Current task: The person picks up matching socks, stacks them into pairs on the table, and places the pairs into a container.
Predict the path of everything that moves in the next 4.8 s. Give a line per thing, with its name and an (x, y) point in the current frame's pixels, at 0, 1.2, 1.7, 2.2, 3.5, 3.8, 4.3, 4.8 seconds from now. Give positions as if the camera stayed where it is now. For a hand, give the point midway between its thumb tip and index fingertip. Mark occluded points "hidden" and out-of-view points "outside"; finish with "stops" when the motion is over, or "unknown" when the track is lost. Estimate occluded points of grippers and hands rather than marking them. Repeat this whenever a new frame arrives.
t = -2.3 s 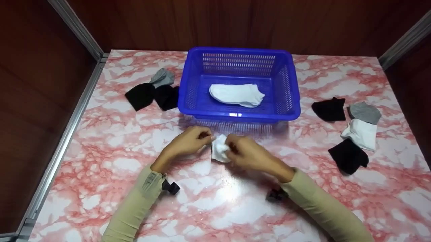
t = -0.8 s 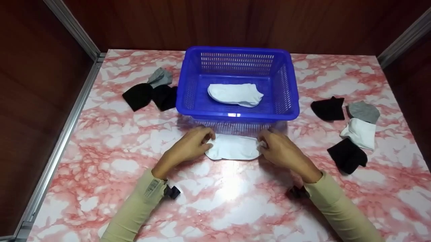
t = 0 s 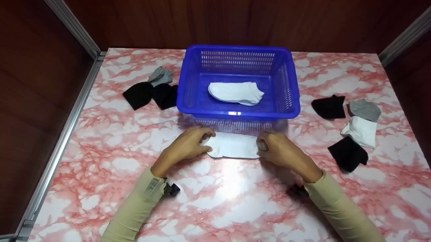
white ankle sock: (361, 131) (361, 131) (361, 131) (356, 130) (353, 129) (354, 127) (352, 121) (336, 119)
left hand: (217, 141) (218, 114) (214, 84) (201, 66) (191, 67) stops
right hand: (264, 148) (308, 118) (349, 109) (365, 119) (359, 124) (361, 119) (360, 111) (345, 110)

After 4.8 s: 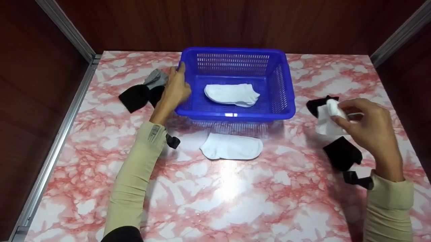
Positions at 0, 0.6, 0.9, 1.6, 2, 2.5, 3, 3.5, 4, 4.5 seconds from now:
white ankle sock: (330, 119) (289, 123) (273, 130) (236, 147) (243, 149) (245, 151) (239, 146) (235, 144) stops
left hand: (187, 69) (189, 68) (201, 71) (227, 127) (231, 141) (239, 149) (225, 133) (215, 139) (213, 139) (215, 142)
right hand: (338, 110) (298, 115) (280, 122) (244, 136) (254, 133) (258, 136) (259, 138) (260, 136) (263, 143) (261, 144)

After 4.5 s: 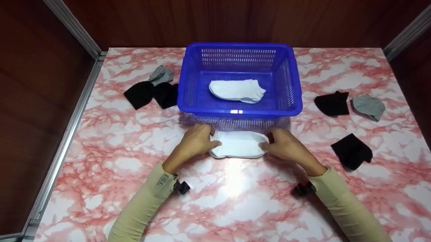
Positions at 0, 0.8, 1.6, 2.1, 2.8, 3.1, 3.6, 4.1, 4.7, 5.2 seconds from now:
white ankle sock: (236, 153) (235, 150) (228, 143) (235, 123) (237, 102) (234, 93) (231, 83) (235, 71) (237, 69) (238, 79)
white ankle sock: (238, 143) (240, 145) (241, 135) (244, 120) (241, 97) (238, 89) (234, 80) (235, 71) (236, 69) (235, 81)
left hand: (220, 139) (221, 136) (222, 127) (223, 112) (221, 88) (219, 81) (220, 69) (222, 61) (224, 56) (221, 74)
right hand: (266, 142) (269, 143) (276, 131) (278, 114) (274, 92) (270, 83) (264, 68) (263, 63) (262, 66) (260, 71)

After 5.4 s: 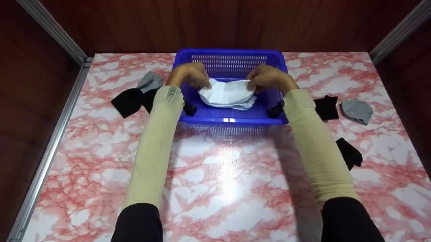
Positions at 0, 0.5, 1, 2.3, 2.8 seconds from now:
left hand: (211, 84) (208, 89) (208, 90) (205, 93) (207, 83)
right hand: (250, 85) (252, 89) (253, 91) (252, 94) (254, 81)

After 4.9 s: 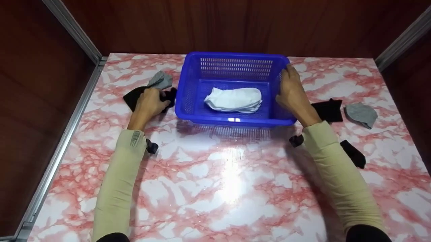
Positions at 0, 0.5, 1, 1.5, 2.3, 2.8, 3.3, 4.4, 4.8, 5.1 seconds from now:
black ankle sock: (168, 97) (165, 94) (161, 90) (177, 96) (233, 151) (248, 144) (244, 151) (235, 151) stops
left hand: (171, 98) (167, 93) (164, 88) (181, 94) (234, 147) (246, 141) (242, 140) (219, 157) (221, 157) (221, 153)
right hand: (286, 79) (285, 80) (284, 81) (285, 81) (284, 82) (285, 82) (283, 77) (258, 160) stops

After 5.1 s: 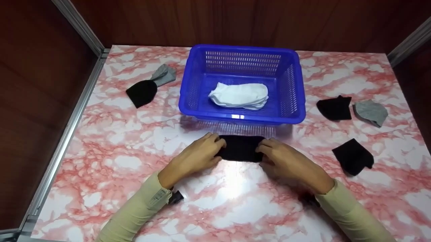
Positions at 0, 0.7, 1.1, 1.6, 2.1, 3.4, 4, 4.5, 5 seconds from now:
left hand: (225, 149) (220, 145) (221, 147) (226, 136) (225, 140) (228, 148) (231, 133) (223, 103) (213, 74)
right hand: (262, 156) (261, 154) (262, 152) (271, 138) (270, 141) (266, 150) (274, 149) (305, 144) (340, 142)

